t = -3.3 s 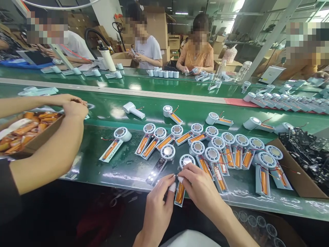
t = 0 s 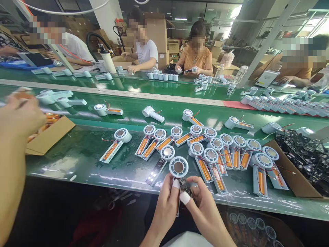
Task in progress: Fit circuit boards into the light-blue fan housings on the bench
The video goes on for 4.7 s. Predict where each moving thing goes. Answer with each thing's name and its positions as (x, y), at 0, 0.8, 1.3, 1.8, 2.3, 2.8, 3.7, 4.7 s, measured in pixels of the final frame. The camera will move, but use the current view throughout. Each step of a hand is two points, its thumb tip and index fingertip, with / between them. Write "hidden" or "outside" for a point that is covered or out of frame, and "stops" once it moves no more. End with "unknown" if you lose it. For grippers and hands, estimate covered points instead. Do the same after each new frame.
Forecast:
light-blue fan housing with orange battery: (178, 178) (181, 173) (185, 171) (183, 166) (184, 166) (183, 167) (184, 166) (186, 166)
black circuit board: (187, 190) (185, 186) (187, 184) (186, 174) (187, 177) stops
left hand: (176, 178)/(180, 174) (178, 176)/(177, 167) (185, 174)/(187, 168) (157, 178)/(159, 166) (159, 178)/(162, 170) (160, 176)/(163, 164) (162, 172)/(164, 164) (164, 172)/(165, 164)
right hand: (182, 191)/(183, 187) (188, 191)/(187, 169) (190, 196)/(194, 171) (188, 185)/(189, 166) (189, 186)/(186, 174) (186, 185)/(184, 170) (185, 183)/(184, 170) (186, 186)/(186, 170)

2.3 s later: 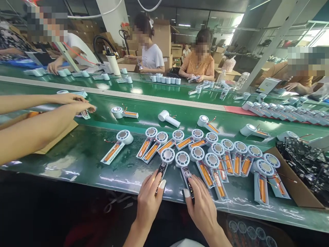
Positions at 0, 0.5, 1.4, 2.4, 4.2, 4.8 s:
light-blue fan housing with orange battery: (185, 170) (185, 172) (187, 170) (191, 170) (236, 120) (236, 120)
light-blue fan housing with fitted circuit board: (164, 166) (165, 165) (166, 165) (170, 164) (230, 122) (230, 122)
light-blue fan housing with orange battery: (168, 118) (168, 118) (168, 118) (168, 118) (194, 120) (179, 161)
light-blue fan housing with orange battery: (207, 123) (207, 123) (207, 123) (207, 123) hidden (200, 151)
left hand: (160, 182)/(163, 173) (161, 179)/(164, 167) (163, 176)/(165, 167) (165, 176)/(166, 167) (195, 114)/(192, 112) (174, 157)/(175, 139)

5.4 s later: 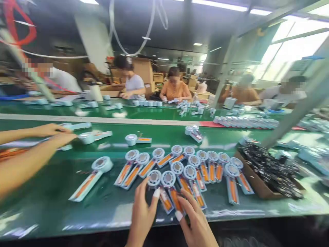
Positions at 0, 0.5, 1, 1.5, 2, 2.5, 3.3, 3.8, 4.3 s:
light-blue fan housing with orange battery: (158, 189) (157, 185) (159, 186) (155, 188) (152, 191) (152, 198) stops
black circuit board: hidden hidden (185, 198) (141, 204) (143, 200) (138, 207) (141, 208) (146, 206) (147, 210)
left hand: (155, 189)/(149, 177) (154, 187)/(147, 176) (155, 207)/(157, 197) (145, 201)/(147, 204) (151, 191)/(154, 194) (147, 200)/(150, 205) (142, 208)/(147, 212) (144, 210)/(149, 216) (141, 213)/(151, 206)
right hand: (186, 208)/(179, 194) (254, 162)/(252, 161) (193, 189)/(193, 191) (160, 193)/(151, 187) (162, 195)/(152, 189) (154, 205)/(141, 202) (155, 203)/(148, 203) (154, 202)/(151, 208) (155, 202)/(152, 208)

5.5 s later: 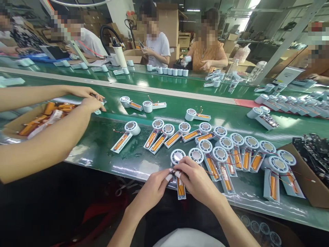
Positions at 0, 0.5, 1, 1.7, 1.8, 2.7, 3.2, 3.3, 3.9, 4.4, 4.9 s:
black circuit board: (171, 172) (167, 174) (167, 174) (166, 177) (166, 177) (167, 176) (164, 177) (164, 178) (163, 179) (165, 176) (165, 177)
left hand: (170, 175)/(175, 178) (164, 180)/(168, 179) (170, 175)/(173, 183) (168, 179)/(169, 172) (167, 180)/(167, 169) (167, 179)/(172, 172) (162, 181)/(169, 166) (162, 182)/(169, 167) (158, 187)/(175, 176) (159, 187)/(174, 174) (161, 185)/(175, 174)
right hand: (181, 171)/(172, 171) (178, 172)/(174, 172) (178, 176)/(169, 176) (178, 174)/(173, 176) (179, 172)/(174, 173) (177, 173)/(172, 173) (186, 173)/(177, 168) (193, 180)/(178, 173) (183, 170)/(178, 169) (174, 174)/(170, 175) (175, 177)/(166, 175)

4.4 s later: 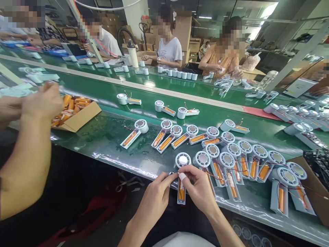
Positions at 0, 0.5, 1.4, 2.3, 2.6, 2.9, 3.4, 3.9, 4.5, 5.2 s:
light-blue fan housing with orange battery: (182, 176) (182, 176) (183, 175) (182, 175) (182, 175) (183, 174) (182, 182) (174, 173) (176, 177) (180, 174)
black circuit board: (171, 176) (172, 176) (175, 176) hidden hidden hidden (197, 193) (193, 178) (187, 194) (190, 193)
left hand: (165, 185)/(180, 175) (167, 183)/(182, 175) (170, 179)/(177, 169) (170, 182)/(176, 172) (169, 177)/(177, 172) (172, 177)/(179, 171) (188, 184)/(187, 179) (178, 172)/(175, 167) (176, 174)/(175, 177) (183, 182)/(179, 171)
right hand: (181, 174)/(177, 175) (182, 177)/(173, 175) (185, 171)/(179, 169) (182, 173)/(179, 177) (182, 171)/(174, 169) (180, 171)/(174, 172) (187, 175)/(185, 177) (186, 177)/(186, 168) (177, 196)/(184, 208) (185, 184)/(191, 204)

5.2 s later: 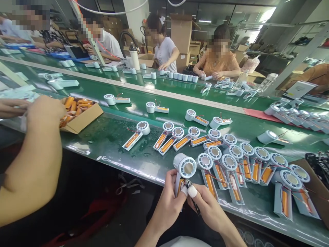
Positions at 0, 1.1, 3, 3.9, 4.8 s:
light-blue fan housing with orange battery: (183, 176) (180, 174) (180, 155) (180, 158) (180, 158)
light-blue fan housing with orange battery: (208, 175) (208, 175) (208, 175) (208, 174) (201, 178)
black circuit board: (193, 196) (185, 183) (178, 161) (179, 166) (179, 166)
black circuit board: hidden hidden hidden (200, 182) (184, 178)
left hand: (186, 184)/(182, 173) (175, 172)/(178, 171) (180, 160)/(175, 157) (202, 184)/(206, 189) (190, 177)/(191, 180)
right hand: (188, 186)/(194, 207) (189, 194)/(187, 175) outside (210, 174)/(206, 169) (200, 180)/(190, 176)

